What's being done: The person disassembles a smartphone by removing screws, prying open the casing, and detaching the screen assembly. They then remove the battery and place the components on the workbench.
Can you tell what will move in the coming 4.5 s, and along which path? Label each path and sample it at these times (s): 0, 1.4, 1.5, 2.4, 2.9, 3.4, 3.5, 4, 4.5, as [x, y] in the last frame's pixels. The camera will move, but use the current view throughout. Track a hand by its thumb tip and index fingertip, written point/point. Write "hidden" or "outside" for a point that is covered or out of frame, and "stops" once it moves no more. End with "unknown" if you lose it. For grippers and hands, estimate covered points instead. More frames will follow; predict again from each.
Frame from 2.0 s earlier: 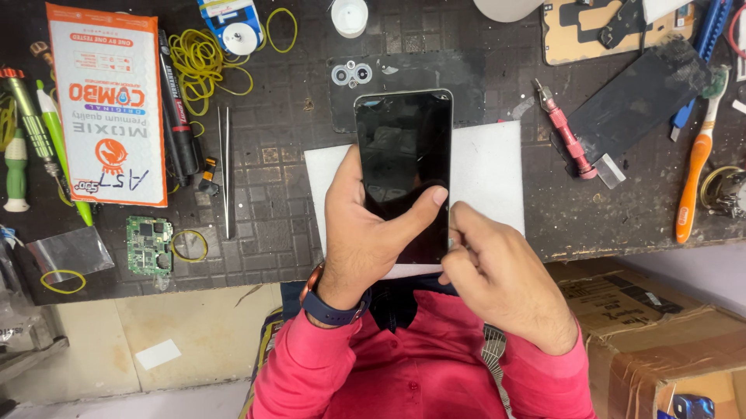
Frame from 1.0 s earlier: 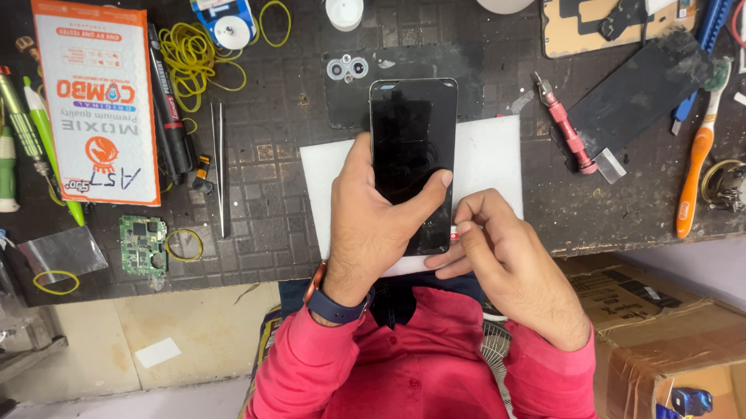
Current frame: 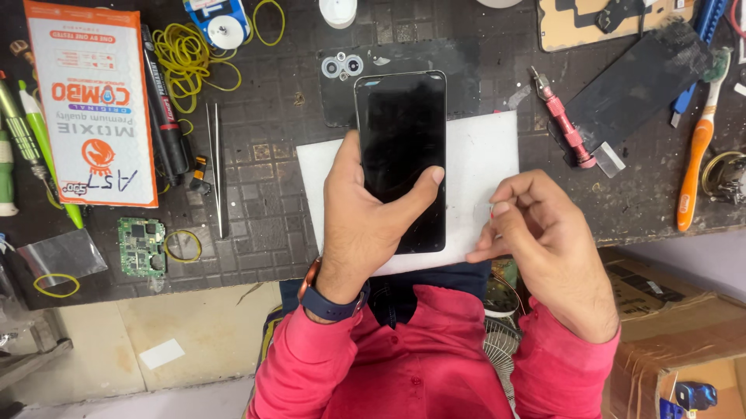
smartphone: [402, 161] [370, 158] [373, 159] [363, 160] [382, 175] [407, 169] [412, 165] [415, 163] [426, 170]
SIM tray with red card: [492, 208] [454, 82] stops
left hand: [437, 172]/[410, 133] [404, 170]/[376, 117] [406, 172]/[377, 115] [395, 173]/[363, 107] [429, 212]/[394, 135] [457, 185]/[424, 155] [460, 186]/[428, 146] [470, 192]/[436, 138] [482, 198]/[449, 144]
right hand: [499, 203]/[493, 203] [448, 207]/[452, 197] [449, 210]/[455, 200] [480, 73]/[475, 66] [482, 176]/[484, 168] [502, 194]/[505, 181] [496, 221]/[498, 203] [470, 252]/[475, 237] [477, 258]/[472, 236]

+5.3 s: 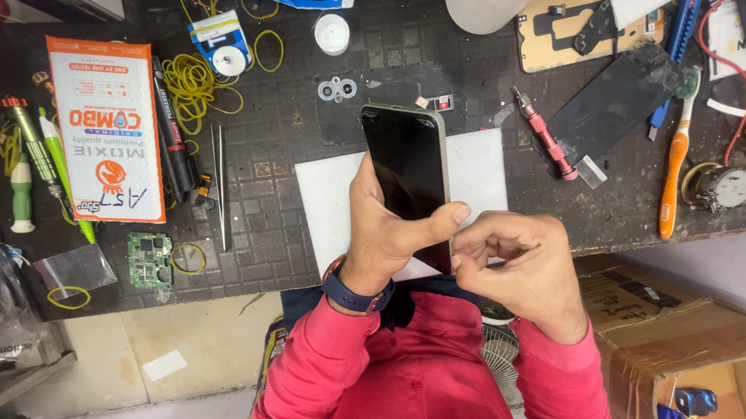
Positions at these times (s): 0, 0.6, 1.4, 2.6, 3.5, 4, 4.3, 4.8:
smartphone: [410, 184] [422, 185] [443, 193] [455, 204] [481, 224] [498, 240] [494, 250] [486, 265]
left hand: [464, 210]/[430, 139] [468, 214]/[441, 172] [474, 236]/[461, 168] [483, 258]/[467, 187] [411, 168]/[434, 125] [437, 226]/[497, 247] [481, 285]/[451, 207] [484, 262]/[473, 188]
right hand: [458, 260]/[459, 252] [468, 231]/[471, 225] [495, 177]/[493, 179] [473, 213]/[479, 183] [473, 276]/[511, 276] [497, 272]/[545, 288] [491, 272]/[529, 290] [521, 328]/[550, 294]

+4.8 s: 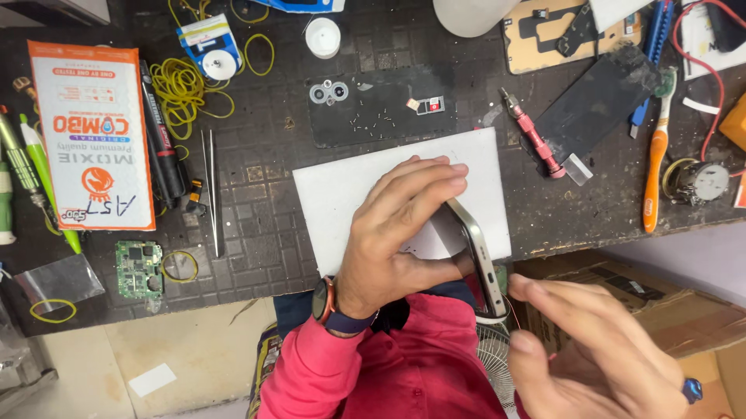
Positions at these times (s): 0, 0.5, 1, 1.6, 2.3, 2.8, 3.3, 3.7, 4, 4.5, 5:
smartphone: [476, 256] [481, 259] [486, 268] [482, 271] [482, 270] [513, 250] [413, 213] [408, 211] [409, 207] [408, 206] [394, 202]
left hand: [474, 254]/[460, 180] [478, 257]/[472, 192] [478, 283]/[492, 223] [484, 280]/[491, 232] [483, 273]/[488, 233] [474, 298]/[428, 173] [343, 189]/[348, 158] [347, 180]/[354, 169] stops
right hand: [512, 315]/[538, 279] [504, 315]/[524, 277] [522, 312]/[534, 296] [511, 309]/[521, 284] [490, 312]/[520, 262] [541, 281]/[571, 254] [450, 235]/[464, 222] [486, 251]/[468, 222] [490, 247]/[473, 219] [480, 246]/[461, 217] [441, 225]/[432, 203]

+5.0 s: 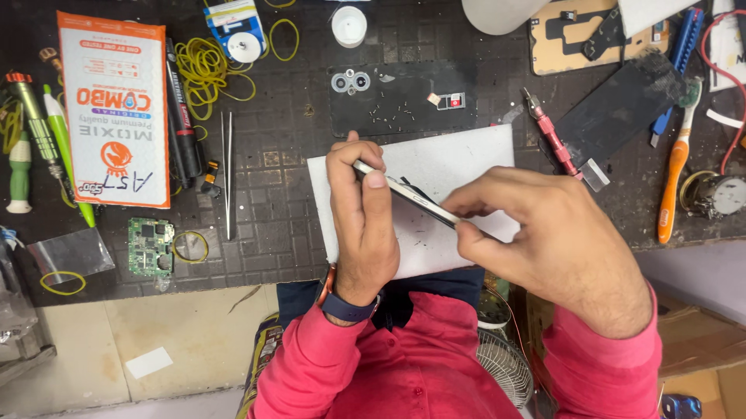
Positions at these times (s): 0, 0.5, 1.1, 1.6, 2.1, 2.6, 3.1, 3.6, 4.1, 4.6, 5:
smartphone: [417, 200] [415, 200] [430, 225] [392, 234] [375, 230] [370, 231] [363, 237] hidden hidden hidden [415, 233]
left hand: [378, 173]/[379, 168] [380, 175]/[382, 167] [403, 225]/[386, 182] [381, 241]/[353, 223] [378, 238]/[348, 225] [376, 239]/[350, 227] [372, 239]/[349, 230] [362, 242]/[338, 224] [367, 257]/[325, 238] [370, 246]/[333, 234] [379, 242]/[339, 233]
right hand: [463, 227]/[456, 204] [443, 218]/[451, 211] [449, 224]/[460, 217] [430, 256]/[419, 228] [406, 253]/[414, 239] [386, 254]/[409, 241] [378, 258]/[377, 225] [370, 244]/[379, 225] [357, 254]/[371, 236] [356, 236]/[373, 227] [435, 259]/[444, 220]

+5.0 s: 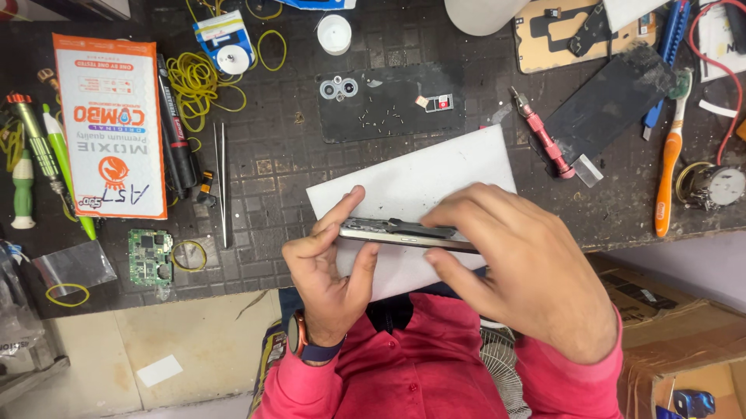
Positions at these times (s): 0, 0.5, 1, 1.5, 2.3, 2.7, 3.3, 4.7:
smartphone: [408, 234] [403, 232] [416, 256] [472, 254] [475, 254] [484, 262] [502, 268] [411, 244]
left hand: [374, 244]/[334, 237] [377, 242]/[335, 232] [466, 318]/[336, 202] [487, 264]/[427, 186] [493, 268]/[444, 189] [503, 274]/[453, 198] [509, 285]/[483, 220] [463, 273]/[377, 198]
right hand: [427, 259]/[435, 220] [435, 256]/[439, 228] [461, 247]/[469, 243] [521, 307]/[545, 273] [517, 297]/[523, 263] [525, 309]/[533, 277] [533, 303]/[509, 242] [470, 259]/[495, 195]

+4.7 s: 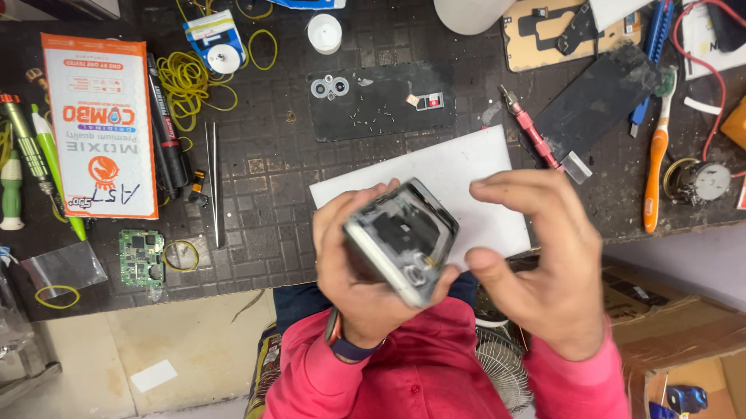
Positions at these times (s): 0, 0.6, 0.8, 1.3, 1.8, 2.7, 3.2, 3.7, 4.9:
smartphone: [402, 239] [383, 228] [381, 226] [384, 222] [384, 222] [399, 246] [395, 248] [403, 244] [410, 243]
left hand: [453, 266]/[368, 194] [357, 270]/[346, 169] [352, 275]/[346, 169] [352, 269]/[352, 168] [357, 256]/[355, 167] [350, 275]/[389, 175] [339, 269]/[397, 177] [350, 258]/[392, 175] [370, 263]/[388, 178]
right hand: [458, 250]/[483, 188] [420, 295]/[454, 195] [420, 290]/[452, 195] [430, 279]/[447, 193] [424, 279]/[440, 199] [451, 262]/[448, 210] [459, 263]/[447, 214] [469, 240]/[445, 208] [463, 221]/[443, 192]

